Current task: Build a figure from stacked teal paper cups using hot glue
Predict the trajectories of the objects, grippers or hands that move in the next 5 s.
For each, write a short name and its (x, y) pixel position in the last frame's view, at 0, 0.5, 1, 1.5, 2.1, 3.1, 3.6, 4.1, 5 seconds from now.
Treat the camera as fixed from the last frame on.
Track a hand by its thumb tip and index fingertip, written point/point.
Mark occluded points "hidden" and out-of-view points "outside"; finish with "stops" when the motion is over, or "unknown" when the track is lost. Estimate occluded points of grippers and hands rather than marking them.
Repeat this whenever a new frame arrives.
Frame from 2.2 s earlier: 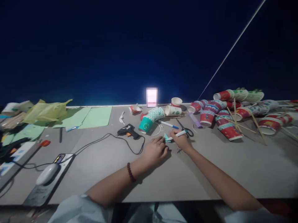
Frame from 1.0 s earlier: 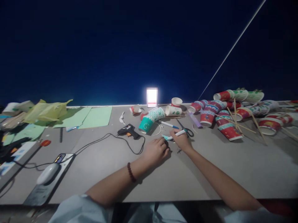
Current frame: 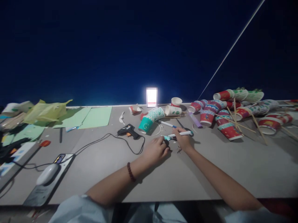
right hand: (172, 128)/(175, 136) (169, 131)/(173, 138) (169, 131)/(172, 138) (168, 132)/(171, 138) (171, 129)/(172, 135) (171, 130)/(171, 133) (166, 128)/(168, 133) stops

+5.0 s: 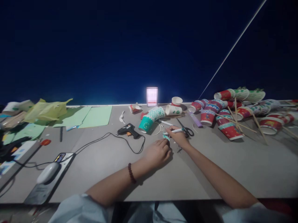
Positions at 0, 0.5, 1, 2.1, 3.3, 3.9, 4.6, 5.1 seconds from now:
white marker with teal cap: (175, 131) (175, 131) (180, 130) (181, 135) (182, 134) (178, 136) (182, 133) (174, 130)
left hand: (170, 152)/(169, 151) (171, 152)/(170, 151) (170, 151)/(170, 149) (167, 142)/(168, 145) (160, 136)/(159, 131) (164, 138)/(164, 136) (175, 155)/(174, 150) (134, 138)/(138, 133)
right hand: (166, 128)/(169, 134) (166, 129)/(169, 135) (173, 125)/(174, 131) (174, 128)/(174, 136) (176, 126)/(174, 134) (170, 130)/(169, 134) (174, 130)/(171, 125) (175, 132)/(171, 126)

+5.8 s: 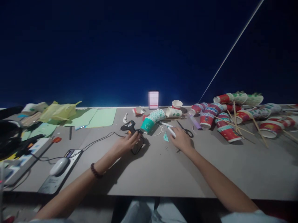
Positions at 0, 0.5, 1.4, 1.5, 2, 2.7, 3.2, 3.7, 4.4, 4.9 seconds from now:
small teal and red paper cutout: (166, 138) (165, 136) (165, 133) (165, 133) (159, 134) (156, 133) stops
black hot glue gun: (130, 127) (168, 135) (189, 143) (188, 143) (179, 133) (171, 137) stops
left hand: (131, 140)/(141, 137) (163, 161)/(173, 164) (166, 141)/(167, 141) (164, 141)/(167, 142) (160, 137)/(158, 135) (157, 135)/(155, 131) stops
right hand: (173, 134)/(171, 129) (165, 144)/(158, 141) (182, 150)/(177, 145) (181, 149)/(175, 145) (176, 136)/(170, 136) (167, 142)/(167, 147) (166, 142)/(168, 148) stops

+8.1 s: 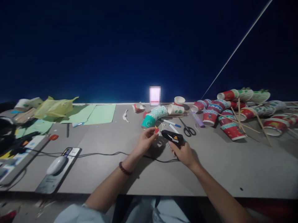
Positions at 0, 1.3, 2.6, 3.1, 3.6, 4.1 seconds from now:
small teal and red paper cutout: (157, 131) (157, 131) (154, 128) (152, 127) stops
black hot glue gun: (174, 138) (173, 137) (171, 138) (173, 139) (163, 140) (160, 142)
left hand: (160, 133)/(157, 130) (160, 133)/(157, 129) (157, 130)/(154, 126) (154, 128)/(150, 125) (152, 127)/(148, 127) (153, 128)/(151, 126)
right hand: (169, 142)/(171, 148) (169, 142)/(172, 149) (170, 142)/(169, 137) (171, 142)/(170, 140) (168, 146)/(165, 137) (166, 149)/(163, 142)

